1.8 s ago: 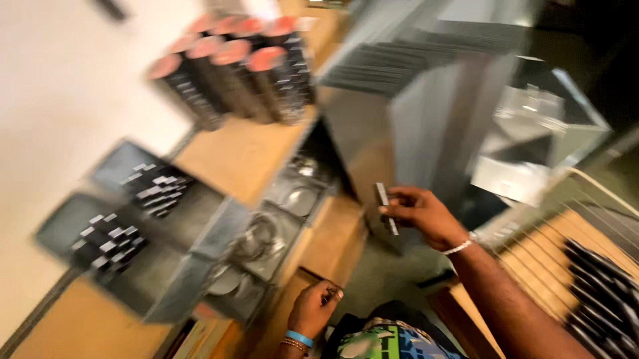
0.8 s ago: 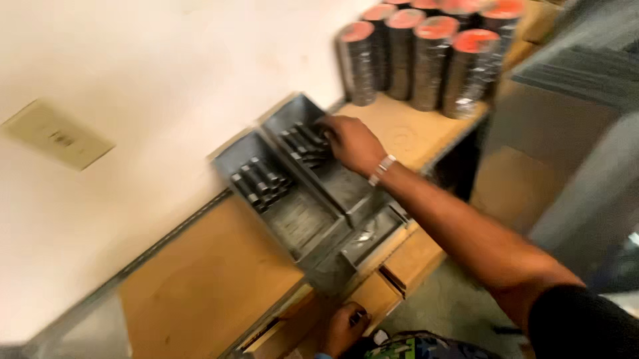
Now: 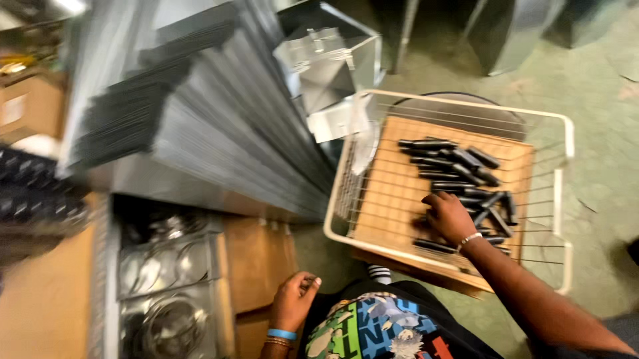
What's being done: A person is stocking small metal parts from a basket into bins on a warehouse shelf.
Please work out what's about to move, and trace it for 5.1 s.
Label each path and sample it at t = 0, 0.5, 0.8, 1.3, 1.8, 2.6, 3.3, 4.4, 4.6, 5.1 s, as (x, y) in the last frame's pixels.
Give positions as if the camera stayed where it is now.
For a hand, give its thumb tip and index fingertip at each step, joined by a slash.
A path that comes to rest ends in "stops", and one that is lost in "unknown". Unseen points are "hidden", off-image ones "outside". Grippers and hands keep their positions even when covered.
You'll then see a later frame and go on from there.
black steel pipe nipple: hidden (440, 193) (442, 199) (290, 226) outside hidden hidden hidden hidden hidden
black steel pipe nipple: hidden hidden hidden hidden hidden hidden hidden (216, 275) outside hidden
left hand: (318, 282)/(316, 285) (337, 263)/(334, 264) (336, 266)/(332, 268) (288, 308)/(286, 313) outside outside (333, 257)/(331, 257) (268, 326)/(267, 329) outside outside
right hand: (426, 213)/(422, 202) (440, 212)/(437, 205) (431, 204)/(433, 192) (290, 227)/(284, 213) outside outside (409, 223)/(413, 211) (214, 284)/(202, 265) outside outside

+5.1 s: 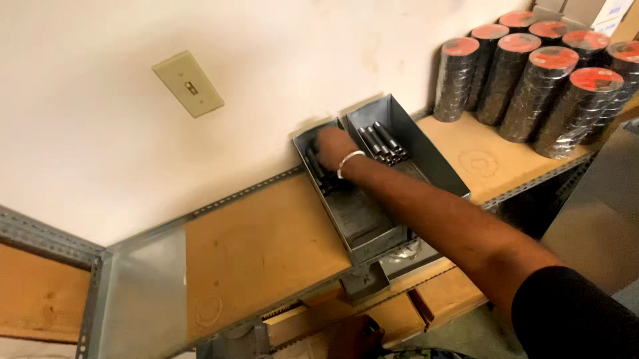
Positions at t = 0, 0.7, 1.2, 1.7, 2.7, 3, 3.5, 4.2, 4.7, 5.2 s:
black steel pipe nipple: hidden hidden hidden hidden (482, 218) (379, 130) hidden hidden hidden hidden
left hand: (383, 331)/(377, 332) (452, 337)/(451, 334) outside outside (448, 294)/(446, 282) (393, 299)/(394, 296) (408, 299)/(410, 296) outside outside outside
right hand: (325, 150)/(327, 147) (549, 300)/(546, 284) outside outside (471, 218)/(500, 218) (378, 143)/(386, 136) (401, 130)/(406, 128) outside outside outside

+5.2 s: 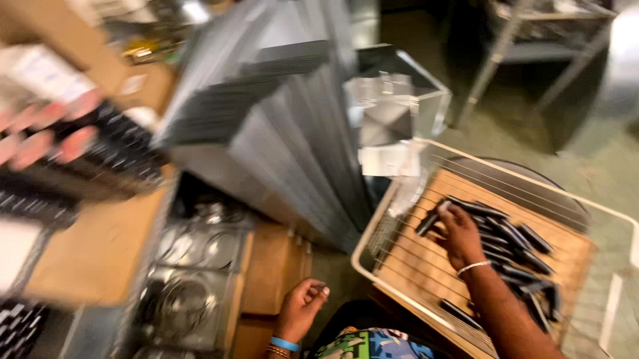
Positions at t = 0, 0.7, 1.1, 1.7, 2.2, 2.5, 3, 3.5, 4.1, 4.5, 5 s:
black steel pipe nipple: (430, 218) outside hidden hidden hidden hidden hidden hidden hidden hidden hidden
black steel pipe nipple: hidden hidden hidden hidden hidden hidden (490, 226) (312, 239) outside hidden hidden
left hand: (326, 291)/(326, 289) outside outside (264, 344)/(266, 343) (378, 275)/(376, 269) (411, 269)/(408, 263) (372, 265)/(369, 261) (267, 300)/(260, 284) outside outside (241, 341)/(243, 336)
right hand: (438, 213)/(441, 209) outside outside (168, 290)/(156, 285) (428, 254)/(430, 241) (476, 249)/(477, 231) (468, 237)/(470, 229) (307, 236)/(308, 229) outside outside (150, 280)/(149, 273)

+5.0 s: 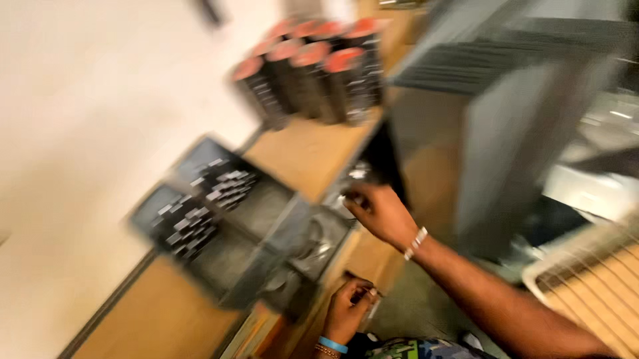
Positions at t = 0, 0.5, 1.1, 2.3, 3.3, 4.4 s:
black steel pipe nipple: hidden hidden hidden (367, 234) (199, 177) hidden
left hand: (373, 292)/(374, 289) (501, 286)/(501, 281) (532, 294)/(530, 291) (344, 315)/(342, 315) (307, 314)/(307, 314) (305, 320)/(306, 319)
right hand: (346, 204)/(342, 198) (594, 313)/(595, 305) outside (372, 235)/(362, 219) (188, 182)/(190, 174) (186, 213)/(182, 199)

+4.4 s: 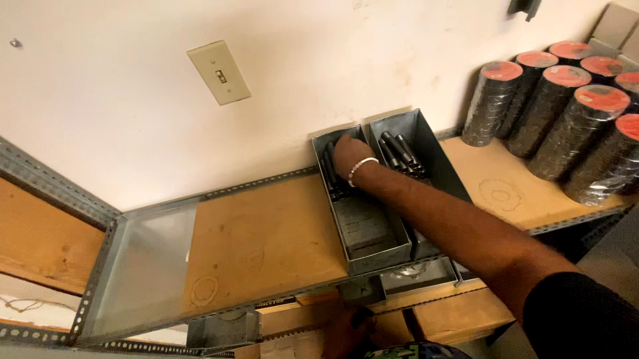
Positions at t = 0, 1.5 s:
left hand: (374, 319)/(373, 318) (416, 353)/(416, 348)
right hand: (346, 158)/(350, 145) (596, 281)/(599, 265)

